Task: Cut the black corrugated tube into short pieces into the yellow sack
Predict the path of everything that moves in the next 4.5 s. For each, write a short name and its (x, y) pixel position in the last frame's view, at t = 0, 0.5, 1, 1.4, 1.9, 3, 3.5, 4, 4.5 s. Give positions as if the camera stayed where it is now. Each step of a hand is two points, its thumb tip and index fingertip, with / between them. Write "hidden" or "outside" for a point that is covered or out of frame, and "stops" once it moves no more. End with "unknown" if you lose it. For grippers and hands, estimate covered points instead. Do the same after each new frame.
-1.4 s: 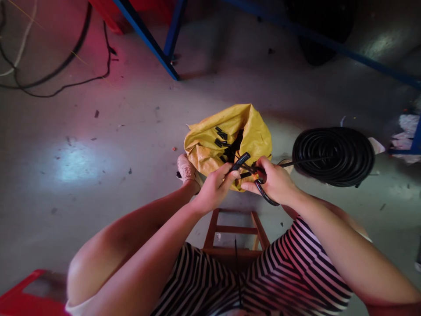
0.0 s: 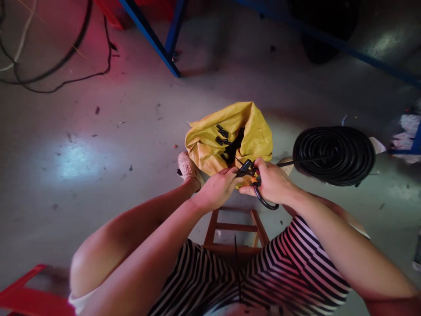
black-handled scissors: (255, 181) (256, 177) (254, 180) (254, 176) (253, 176) (277, 154) (269, 156) (256, 172) (224, 172)
black corrugated tube: (242, 169) (239, 169) (240, 172) (237, 173) (237, 176) (185, 163) (146, 205) (193, 212) (227, 180)
left hand: (238, 179)/(240, 183) (239, 176)/(233, 184) (239, 181)/(239, 189) (238, 179)/(231, 187) (239, 181)/(235, 187) unknown
right hand: (241, 190)/(253, 168) (244, 184)/(256, 168) (241, 191)/(252, 169) (245, 185)/(256, 168) (245, 184)/(256, 170) (261, 156)/(275, 154) (254, 162)/(270, 157) (238, 181)/(263, 176) (217, 185)/(227, 181)

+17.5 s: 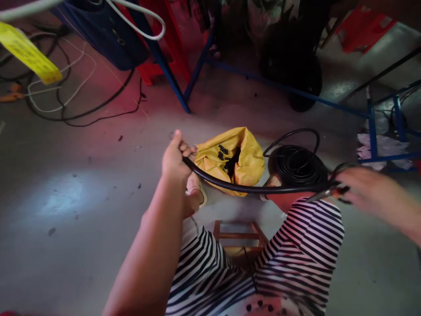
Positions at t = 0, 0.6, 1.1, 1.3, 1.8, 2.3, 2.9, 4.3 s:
black-handled scissors: hidden (253, 166) (242, 176) (246, 174) (252, 172) (260, 176) (266, 173) (252, 178)
black corrugated tube: (234, 187) (233, 188) (224, 174) (225, 173) (229, 167) (238, 171) (241, 163) hidden
left hand: (180, 129)/(184, 141) (235, 142)/(228, 159) (201, 126)/(208, 150) (197, 126)/(208, 146) (212, 128)/(223, 133) (242, 153)/(246, 154) (244, 165)/(242, 168) unknown

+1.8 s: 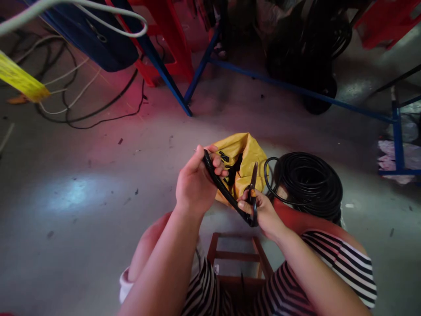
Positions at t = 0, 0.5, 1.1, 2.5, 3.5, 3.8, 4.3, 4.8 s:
black-handled scissors: (253, 194) (263, 199) (270, 198) (252, 200) (255, 198) stops
black corrugated tube: (224, 190) (235, 193) (239, 183) hidden (235, 182) (234, 181) (236, 181) (237, 183)
left hand: (202, 142)/(216, 148) (239, 175)/(245, 173) (242, 188)/(241, 189) unknown
right hand: (236, 205)/(245, 200) (248, 206)/(254, 202) (258, 203)/(260, 206) (240, 210)/(250, 210) (242, 206)/(251, 204) stops

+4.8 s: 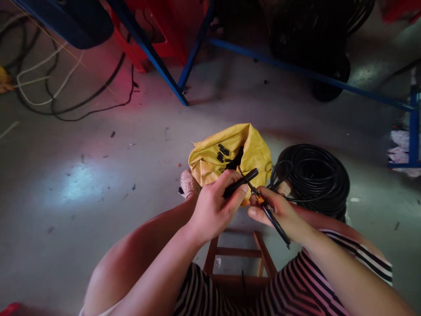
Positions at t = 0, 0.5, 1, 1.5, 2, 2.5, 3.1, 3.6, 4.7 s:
black-handled scissors: (260, 200) (260, 200) (256, 202) (248, 195) (244, 196) (243, 197) (245, 192) (285, 163) (261, 208)
black corrugated tube: (238, 183) (244, 188) (243, 189) (234, 183) (228, 182) (223, 183) (223, 185) (253, 184) (231, 168)
left hand: (245, 186)/(243, 186) (247, 192)/(246, 195) (243, 191)/(243, 193) (237, 188)/(237, 184) (231, 185)/(230, 184) (230, 183)/(227, 184) (231, 188)/(227, 184) (248, 195)/(248, 195) (223, 175)/(225, 179)
right hand: (246, 210)/(253, 206) (245, 213)/(251, 205) (241, 207)/(243, 202) (237, 206)/(241, 204) (233, 207)/(247, 210) (229, 202)/(244, 210) (231, 200)/(244, 204) (259, 175)/(261, 174) (245, 225)/(250, 213)

